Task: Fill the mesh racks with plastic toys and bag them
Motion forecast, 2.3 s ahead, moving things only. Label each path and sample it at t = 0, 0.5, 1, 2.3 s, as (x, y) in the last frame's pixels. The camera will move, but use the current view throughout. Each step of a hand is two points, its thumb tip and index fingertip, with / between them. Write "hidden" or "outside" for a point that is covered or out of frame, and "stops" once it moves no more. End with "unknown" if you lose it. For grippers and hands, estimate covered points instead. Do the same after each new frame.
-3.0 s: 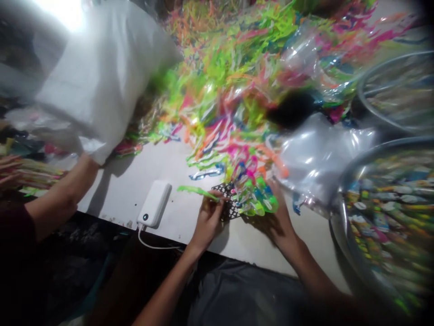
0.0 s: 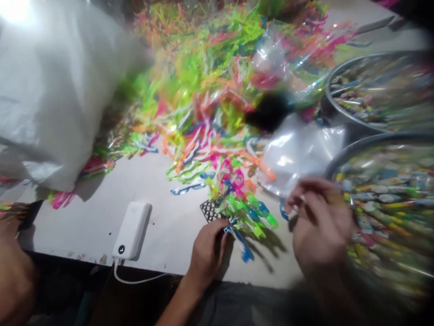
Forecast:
black mesh rack with colorful toys: (229, 214) hidden hidden (234, 256)
orange and white plastic toy glasses: hidden hidden (233, 164) (341, 149)
right hand: (311, 197)/(305, 189) (235, 180)/(221, 169) (249, 175)/(241, 165) (358, 147)/(352, 136)

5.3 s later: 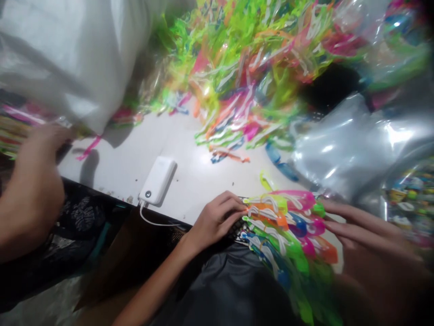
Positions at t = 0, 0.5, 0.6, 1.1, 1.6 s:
black mesh rack with colorful toys: (266, 232) (268, 230) (266, 230) (255, 225) (242, 210)
orange and white plastic toy glasses: (271, 214) (274, 224) (272, 224) (255, 224) hidden
left hand: (245, 215)/(249, 213) (244, 216)/(250, 216) (244, 216)/(250, 214) (239, 209)/(244, 209) (229, 208)/(234, 192)

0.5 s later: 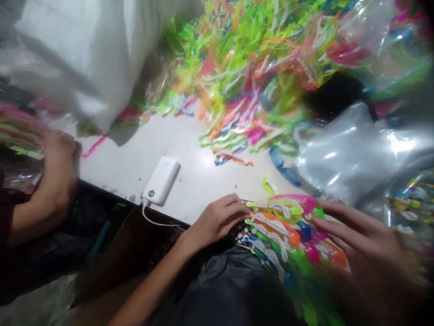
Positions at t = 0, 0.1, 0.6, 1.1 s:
black mesh rack with colorful toys: (270, 234) (269, 234) (257, 228) (244, 213)
orange and white plastic toy glasses: (277, 228) (275, 228) (257, 227) hidden
left hand: (247, 218)/(253, 219) (247, 218)/(252, 217) (241, 211)/(246, 212) (230, 211)/(237, 194)

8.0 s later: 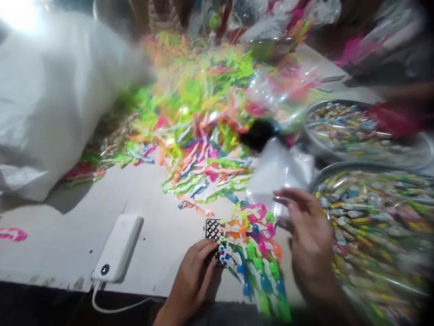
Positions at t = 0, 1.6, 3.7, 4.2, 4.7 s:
black mesh rack with colorful toys: (239, 248) (232, 222) (234, 225) stops
lime and white plastic toy glasses: hidden (163, 194) (243, 253) (253, 249) hidden
orange plastic toy glasses: hidden hidden hidden (286, 193) outside
left hand: (211, 262)/(218, 245) (182, 199)/(182, 195) (223, 257)/(226, 246) (236, 265)/(237, 247) outside/(232, 311)
right hand: (291, 205)/(285, 191) (256, 193)/(249, 184) (267, 239)/(261, 222) (280, 244)/(279, 229) (276, 291)/(260, 286)

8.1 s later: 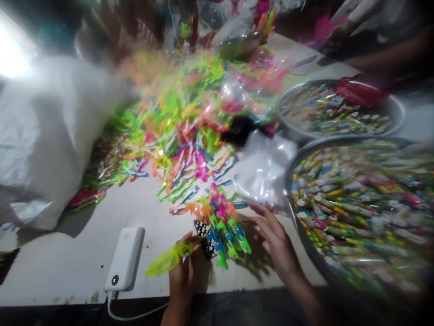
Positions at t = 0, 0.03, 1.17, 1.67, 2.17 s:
black mesh rack with colorful toys: (217, 234) (217, 233) (217, 233) (218, 233) (227, 233)
yellow plastic toy glasses: (171, 258) (171, 257) (173, 242) (172, 236) (178, 244)
left hand: (194, 247)/(189, 237) (194, 247)/(188, 236) (196, 241)/(196, 233) (195, 241)/(194, 230) (192, 243)/(196, 238)

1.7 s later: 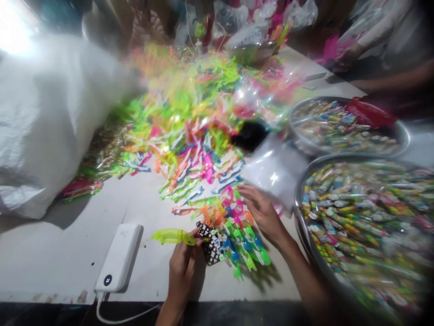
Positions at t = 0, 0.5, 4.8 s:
yellow plastic toy glasses: (174, 237) (180, 247) (228, 230)
left hand: (199, 245)/(198, 233) (196, 247)/(199, 241) (205, 270)/(210, 260)
right hand: (248, 198)/(239, 192) (261, 236)/(255, 226) (276, 231)/(274, 225)

